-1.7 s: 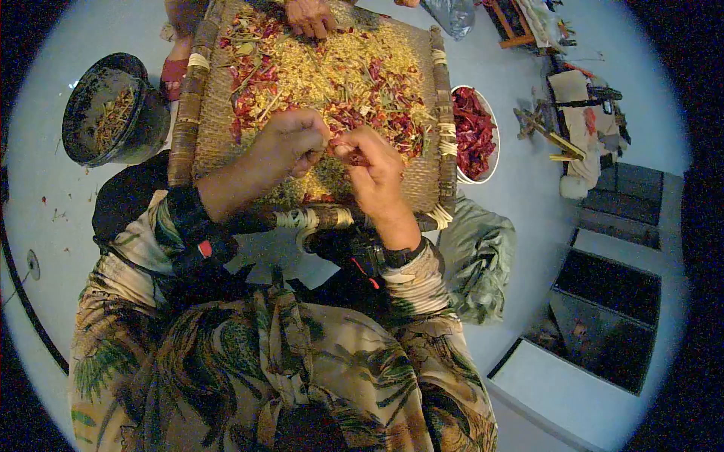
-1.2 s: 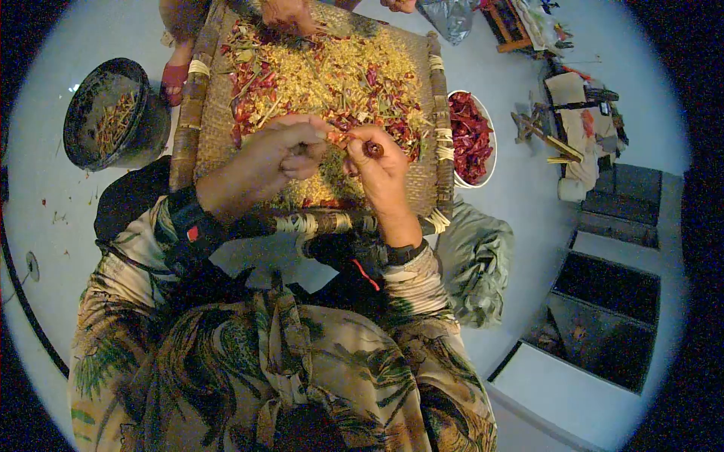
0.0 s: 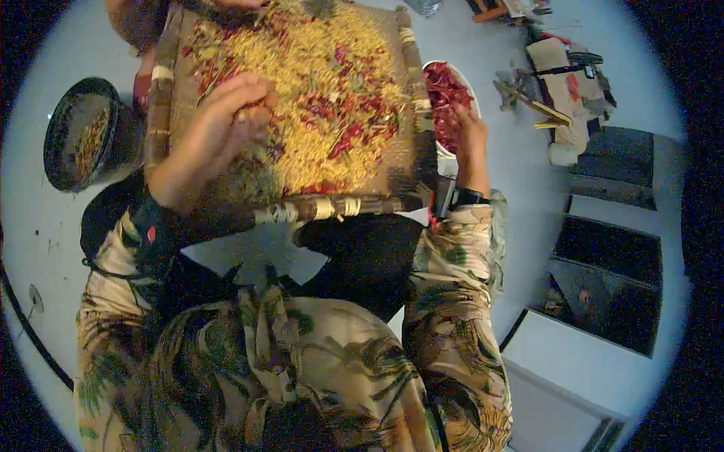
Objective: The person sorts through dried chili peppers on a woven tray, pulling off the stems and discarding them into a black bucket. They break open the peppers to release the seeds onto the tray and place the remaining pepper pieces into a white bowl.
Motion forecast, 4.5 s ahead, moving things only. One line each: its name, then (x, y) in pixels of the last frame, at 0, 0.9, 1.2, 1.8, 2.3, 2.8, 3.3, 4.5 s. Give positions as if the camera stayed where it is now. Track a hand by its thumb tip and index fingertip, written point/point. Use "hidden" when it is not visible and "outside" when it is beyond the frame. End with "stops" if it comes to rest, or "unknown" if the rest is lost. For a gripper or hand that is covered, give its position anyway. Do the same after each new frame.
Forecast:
left hand: (260, 88)/(270, 88) (253, 84)/(250, 99) (252, 80)/(256, 85) (243, 76)/(248, 81) (200, 50)/(203, 56) (202, 54)/(213, 53) (215, 55)/(219, 64) (240, 68)/(239, 79)
right hand: (459, 107)/(451, 107) (315, 185)/(311, 182) (284, 200)/(283, 197) (265, 200)/(255, 194) (297, 119)/(295, 105) (272, 119)/(271, 107) (293, 116)/(293, 107) (326, 93)/(318, 99)

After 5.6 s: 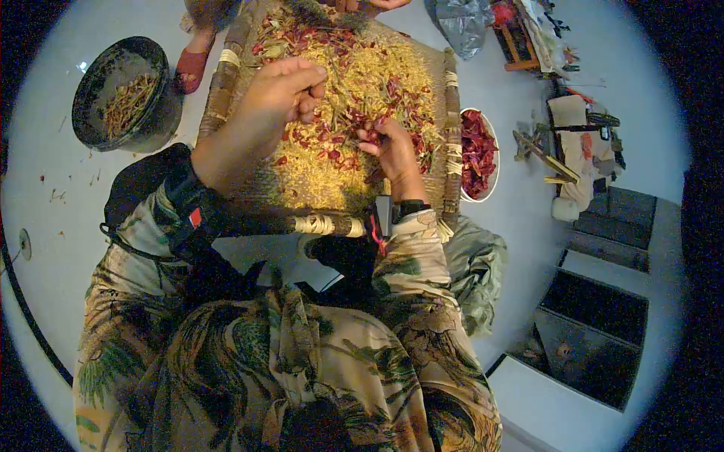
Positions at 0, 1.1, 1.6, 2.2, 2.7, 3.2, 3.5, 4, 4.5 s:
handful of red chili pieces: (373, 136) (381, 140) (368, 131) (427, 149) hidden hidden hidden hidden hidden
long dried red chili pepper: hidden hidden hidden (387, 173) (387, 173) (390, 168) (377, 156) (381, 151) (383, 149)
left hand: (322, 69)/(320, 81) (326, 74)/(328, 83) (325, 75)/(327, 83) (330, 79)/(327, 89) (336, 88)/(333, 97) (337, 90)/(332, 101) (335, 89)/(331, 97) (339, 119)/(339, 120) (364, 146)/(352, 151)
right hand: (382, 122)/(375, 123) (386, 125)/(380, 124) (355, 131)/(360, 133) (436, 130)/(429, 129) (511, 164)/(499, 162) (382, 174)/(400, 156) (370, 164)/(376, 162) (381, 146)/(375, 148) (384, 142)/(376, 138)

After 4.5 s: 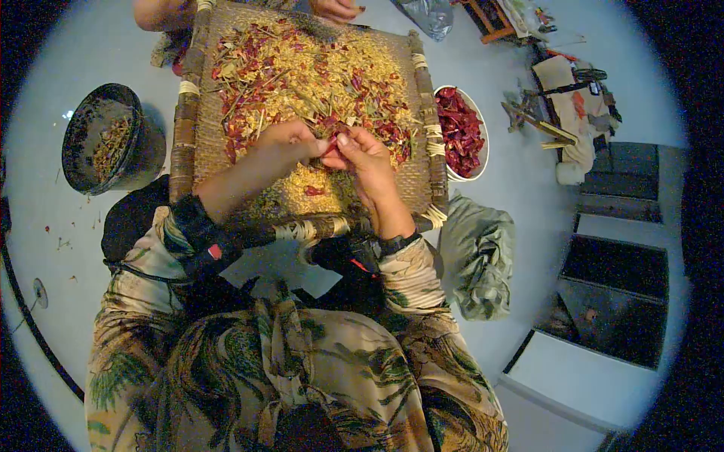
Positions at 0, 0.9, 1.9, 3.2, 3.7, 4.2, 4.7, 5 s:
long dried red chili pepper: (333, 144) (343, 156) (428, 144) (379, 171) (371, 162) (482, 135) hidden hidden
left hand: (321, 145)/(312, 152) (323, 152)/(320, 151) (297, 106)/(300, 106) (344, 163)/(344, 156) (339, 171)/(328, 175) (328, 144)/(320, 153) (322, 147)/(315, 154) (325, 150)/(323, 154)
right hand: (343, 136)/(335, 134) (341, 137)/(337, 142) (423, 128)/(415, 126) (374, 149)/(360, 148) (369, 145)/(360, 145) (486, 130)/(482, 125) (491, 131)/(490, 135) (485, 120)/(487, 120)

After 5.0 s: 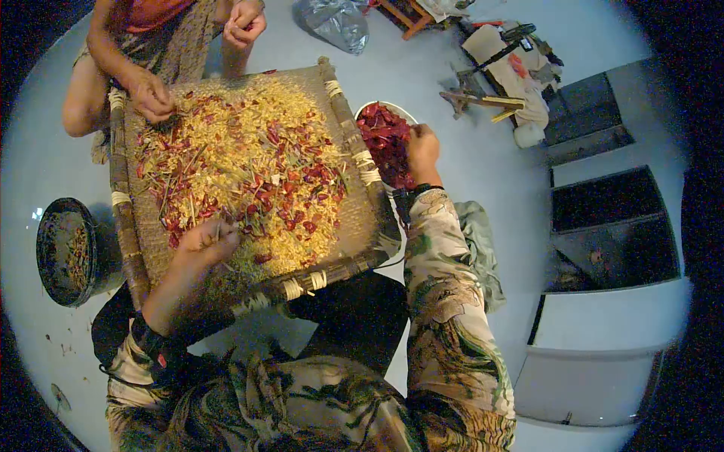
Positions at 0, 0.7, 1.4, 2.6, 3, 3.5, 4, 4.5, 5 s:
bunch of dried red chili pieces: hidden hidden hidden (264, 202) (243, 216) (241, 227) (242, 234) (243, 248) (238, 234)
bunch of chili stems: hidden hidden (182, 239) (205, 222) (217, 224) hidden hidden hidden hidden
left hand: (236, 238)/(237, 239) (227, 237)/(228, 239) (198, 233)/(199, 245) (204, 216)/(206, 226) (239, 227)/(232, 231) (235, 237)/(227, 230) (234, 241)/(231, 237) (231, 257)/(230, 253) (220, 247)/(220, 242)
right hand: (412, 128)/(414, 127) (374, 118)/(377, 117) (315, 186)/(332, 163) (256, 228)/(266, 182) (236, 243)/(247, 197) (241, 239)/(240, 217) (243, 229)/(242, 225) (246, 236)/(240, 236) (237, 240)/(235, 235)

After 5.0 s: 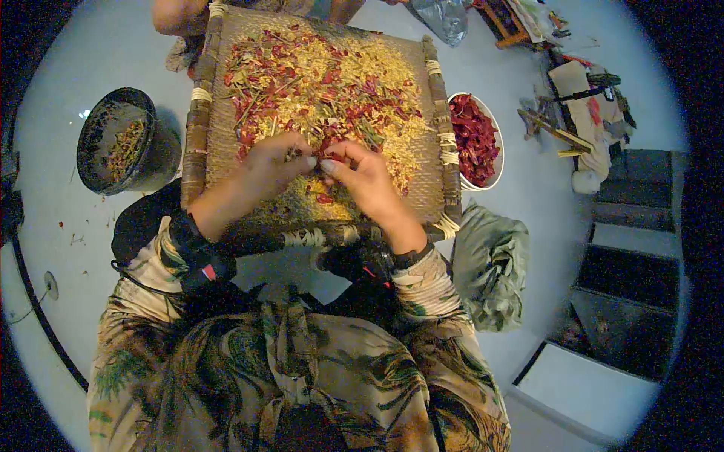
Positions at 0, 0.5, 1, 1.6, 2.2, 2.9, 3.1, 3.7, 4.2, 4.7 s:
bunch of dried red chili pieces: (329, 159) (327, 164) (324, 188) (329, 151) (341, 145) (334, 141) (333, 144) (333, 147) (332, 151) (339, 159)
left hand: (307, 166)/(307, 162) (309, 170)/(308, 166) (310, 192)/(310, 192) (211, 155)/(216, 158) (96, 129)/(103, 131) (227, 152)/(230, 136) (253, 154)/(254, 152) (265, 146)/(267, 143) (289, 132)/(290, 126) (239, 143)/(247, 137)
right hand: (326, 165)/(324, 160) (328, 163)/(326, 166) (331, 188)/(321, 190) (342, 152)/(331, 156) (346, 141)/(340, 144) (341, 145)/(331, 137) (342, 146)/(328, 135) (363, 129)/(329, 133) (346, 138)/(329, 142) (344, 141)/(332, 142)

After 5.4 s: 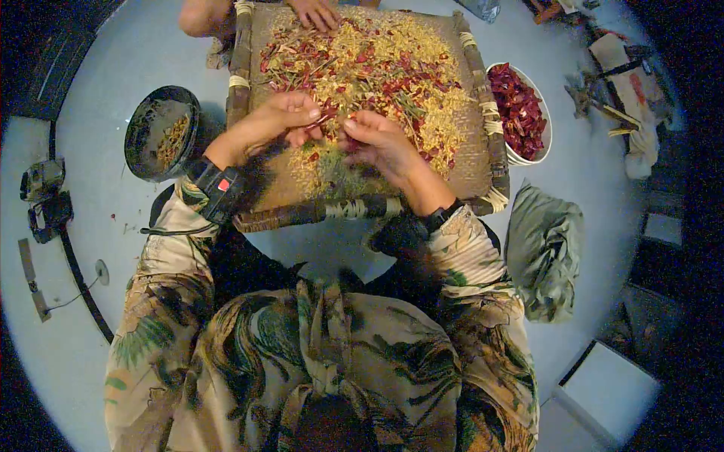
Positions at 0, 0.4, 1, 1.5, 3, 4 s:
bunch of dried red chili pieces: (352, 133) (351, 144) (363, 126) (363, 116) (368, 130) (372, 104)
thin red chili piece: (320, 119) (331, 137) hidden hidden hidden hidden
red chili piece: hidden hidden hidden hidden (327, 97) (355, 113)
left hand: (320, 112)/(316, 122) (324, 127)/(320, 134) (171, 145)/(181, 143) (100, 204)/(114, 193) (319, 90)/(324, 89) (345, 99)/(352, 79)
right hand: (349, 121)/(342, 128) (348, 130)/(340, 134) (376, 121)/(366, 116) (373, 111)/(367, 109) (369, 113)/(359, 110) (364, 105)/(362, 96)

